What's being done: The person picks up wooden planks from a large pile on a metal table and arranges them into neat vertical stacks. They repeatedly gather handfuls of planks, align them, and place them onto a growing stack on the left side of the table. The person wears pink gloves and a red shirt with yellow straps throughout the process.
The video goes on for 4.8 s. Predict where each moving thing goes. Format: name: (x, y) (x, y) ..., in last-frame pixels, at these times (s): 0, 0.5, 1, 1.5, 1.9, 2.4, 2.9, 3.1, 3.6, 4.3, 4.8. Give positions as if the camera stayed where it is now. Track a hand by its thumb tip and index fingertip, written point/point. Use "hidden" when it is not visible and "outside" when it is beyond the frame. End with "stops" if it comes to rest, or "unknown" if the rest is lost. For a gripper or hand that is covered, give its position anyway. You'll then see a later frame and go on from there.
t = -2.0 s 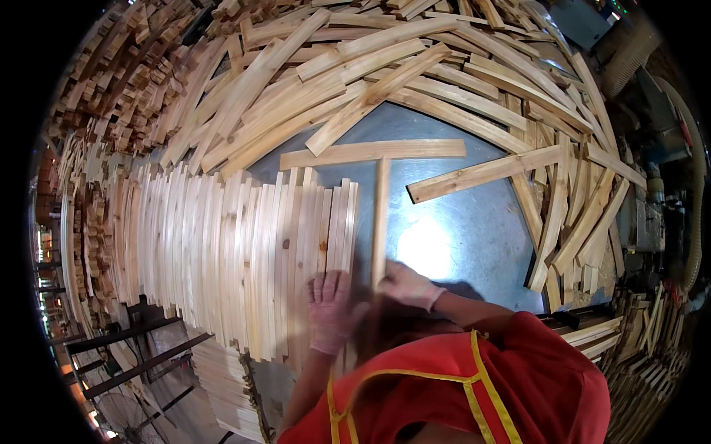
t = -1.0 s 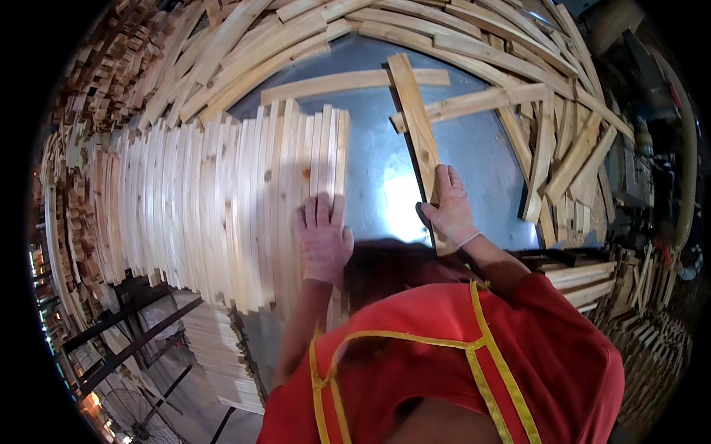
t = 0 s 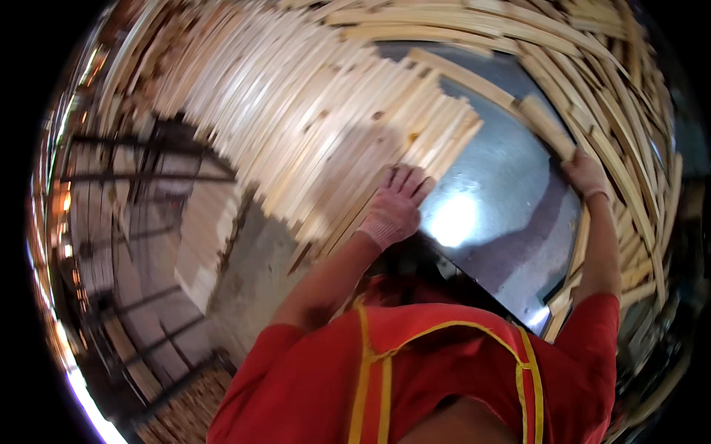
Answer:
knotted wooden plank: (552, 131) (429, 206) hidden hidden hidden hidden hidden hidden hidden hidden hidden
bundle of wooden planks: (394, 161) (401, 186) (443, 188) (436, 191) (449, 161) (504, 78) (440, 153) (432, 163) (424, 169) stops
pale wooden plank: hidden hidden hidden hidden hidden hidden hidden hidden hidden (464, 132) (642, 36)
left hand: (418, 208)/(431, 182) (338, 225)/(328, 215) (364, 267)/(360, 257) (402, 165)/(371, 150) (422, 140)/(399, 97) (400, 136)/(395, 71) (372, 144)/(384, 130) (364, 150)/(367, 146) (433, 220)/(426, 178) (469, 109)/(458, 98) (255, 190)/(238, 192)
right hand: (566, 162)/(575, 159) (445, 184)/(443, 185) (472, 176)/(494, 168) (472, 173)/(487, 177) (493, 158)/(504, 146) (517, 178)/(557, 152) (460, 208)/(476, 190) (469, 221)/(476, 201) (497, 103)/(496, 83) (419, 222)/(440, 192) (524, 174)/(531, 166)

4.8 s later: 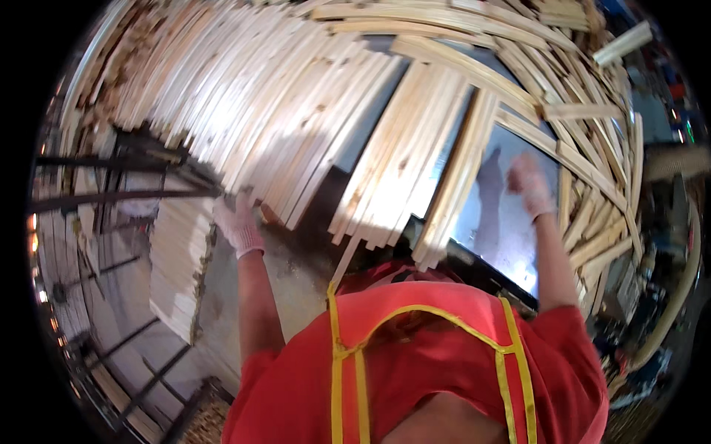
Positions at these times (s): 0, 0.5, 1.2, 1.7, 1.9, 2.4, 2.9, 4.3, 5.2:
bundle of wooden planks: (405, 155) (389, 151) (414, 163) (495, 43) (532, 19) (507, 95) (359, 98) (153, 283) (179, 282)
left hand: (241, 193)/(221, 197) (280, 197)/(293, 198) (378, 145)/(354, 133) (427, 33)/outside outside (409, 125)/(387, 79) (249, 303)/(177, 258) (141, 319)/(142, 320) (161, 302)/(163, 306)
right hand: (515, 158)/(517, 151) (443, 158)/(463, 152) (466, 163)/(470, 151) (604, 113)/(608, 97) (633, 116)/(636, 103) (534, 168)/(547, 144) (423, 187)/(434, 130) (150, 275)/(153, 266) (175, 279)/(178, 264)

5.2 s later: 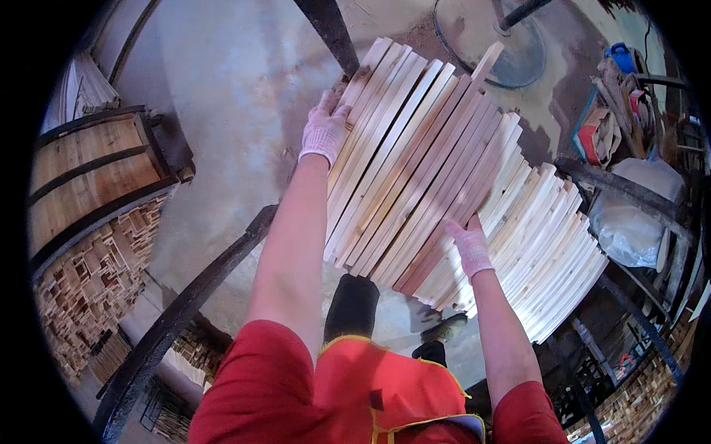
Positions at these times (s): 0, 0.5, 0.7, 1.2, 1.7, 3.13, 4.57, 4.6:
bundle of wooden planks: (411, 172) (409, 169) (404, 167) (403, 167) (408, 164) (385, 173) stops
left hand: (349, 107)/(330, 94) (341, 104)/(322, 91) (355, 141)/(332, 128) (354, 155)/(324, 129) (351, 144)/(320, 122) (351, 299)/(348, 270) (578, 399)/(572, 381) (585, 396)/(577, 378)
right hand: (444, 221)/(466, 208) (438, 219)/(457, 208) (445, 213)/(455, 216) (421, 222)/(438, 220) (427, 220)/(441, 215) (466, 378)/(472, 374) outside outside/(511, 443)

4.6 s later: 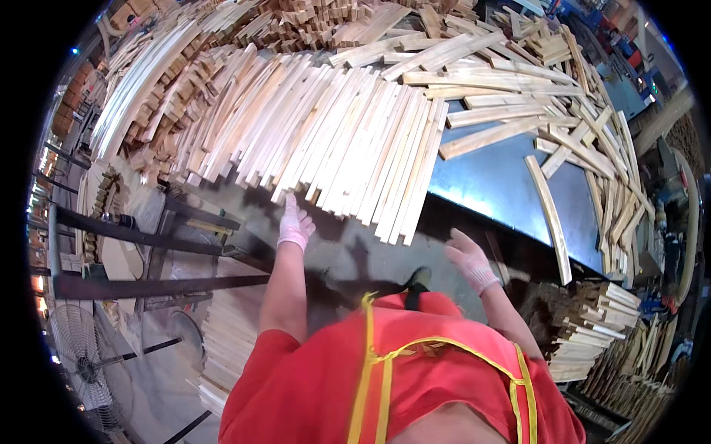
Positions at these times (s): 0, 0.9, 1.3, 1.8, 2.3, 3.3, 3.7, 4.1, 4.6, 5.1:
bundle of wooden planks: (367, 150) (399, 165) (393, 178) (412, 54) (442, 77) (238, 343) (216, 345) (231, 355) (241, 359) (243, 348)
left hand: (289, 194)/(298, 205) (353, 167)/(345, 167) (339, 196)/(332, 174) (339, 64)/(329, 42) (380, 123)/(345, 97) (276, 413)/(250, 418) (239, 405)/(225, 402) (238, 388)/(239, 392) (234, 377)/(226, 384) (265, 400)/(257, 396)
right hand: (446, 250)/(455, 232) (446, 167)/(450, 174) (434, 197)/(450, 202) (482, 83)/(500, 73) (491, 113)/(490, 115) (266, 331)/(260, 324) (235, 330)/(233, 321) (238, 343)/(240, 332) (258, 355)/(258, 339) (314, 375)/(322, 359)

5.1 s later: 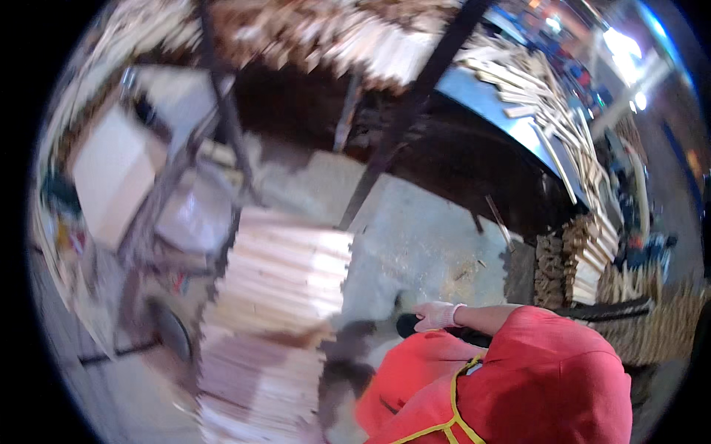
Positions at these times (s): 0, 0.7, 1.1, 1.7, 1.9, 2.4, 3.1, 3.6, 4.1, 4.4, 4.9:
pale wooden plank: (451, 73) (451, 73) (451, 73) (451, 73) (452, 69) (443, 91) (410, 69) hidden hidden hidden hidden
long wooden plank: (523, 117) (523, 117) (523, 117) (523, 117) (511, 129) (507, 113) (414, 77) hidden hidden hidden hidden
flat wooden plank: hidden hidden hidden (509, 51) (509, 51) (509, 51) (509, 51) (490, 63) (464, 57) stops
pale wooden plank: hidden hidden hidden hidden hidden hidden (490, 99) (490, 99) (489, 107) (436, 82) (414, 80)
yellowish wooden plank: hidden hidden hidden hidden hidden hidden (523, 108) (523, 108) (524, 126) (479, 102) (434, 82)
left hand: (315, 416)/(297, 415) (429, 210)/(415, 199) (460, 117)/(454, 111) (468, 75)/(464, 63) (451, 66)/(441, 57) (461, 96)/(454, 96) (438, 86)/(434, 68) (486, 78)/(478, 77) (485, 109)/(472, 96) (452, 106)/(434, 98) (431, 101)/(414, 96)
right hand: (418, 333)/(413, 316) (653, 100)/(665, 82) (625, 68)/(634, 57) (561, 87)/(566, 88) (520, 131)/(528, 137) (507, 110)/(505, 112) (511, 111)/(507, 116) (550, 149)/(547, 151) (527, 124)/(522, 125) (481, 107)/(476, 110) (495, 103)/(492, 103)

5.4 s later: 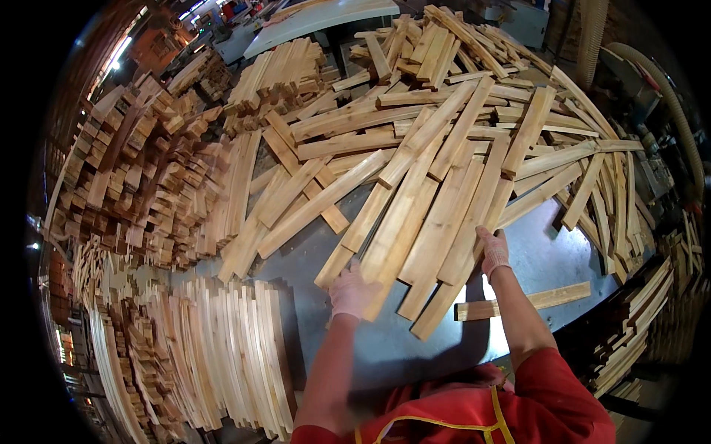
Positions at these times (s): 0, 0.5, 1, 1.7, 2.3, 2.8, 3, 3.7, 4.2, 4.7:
long wooden plank: (394, 222) (340, 312) (282, 331) (279, 349) (279, 349) (279, 349) (279, 349) hidden hidden hidden
yellowish wooden plank: (467, 266) (363, 327) (293, 351) (298, 371) hidden hidden hidden hidden hidden hidden
wooden plank: hidden hidden hidden (417, 356) (409, 343) (295, 371) hidden hidden hidden hidden
wide wooden plank: hidden hidden hidden hidden (380, 302) (427, 327) (406, 335) hidden hidden hidden
pale wooden plank: hidden hidden hidden hidden (330, 261) (330, 261) (330, 261) (339, 241) (359, 247) (306, 343)
yellowish wooden plank: hidden hidden hidden hidden hidden hidden hidden (333, 212) (333, 212) (390, 282)
left hand: (375, 282)/(354, 267) (337, 402)/(329, 411) (321, 401)/(301, 393) (317, 410)/(300, 399) (318, 333)/(300, 316) (401, 364)/(392, 350) (385, 384)/(369, 360) (329, 293)/(302, 268) (375, 314)/(336, 290) (324, 407)/(308, 398)
right hand: (478, 230)/(484, 226) (360, 304)/(362, 298) (298, 363)/(303, 348) (375, 326)/(372, 312) (403, 359)/(428, 325) (424, 339)/(425, 322) (402, 326)/(400, 311) (392, 259)/(392, 242) (442, 301)/(445, 292) (400, 313)/(407, 292)

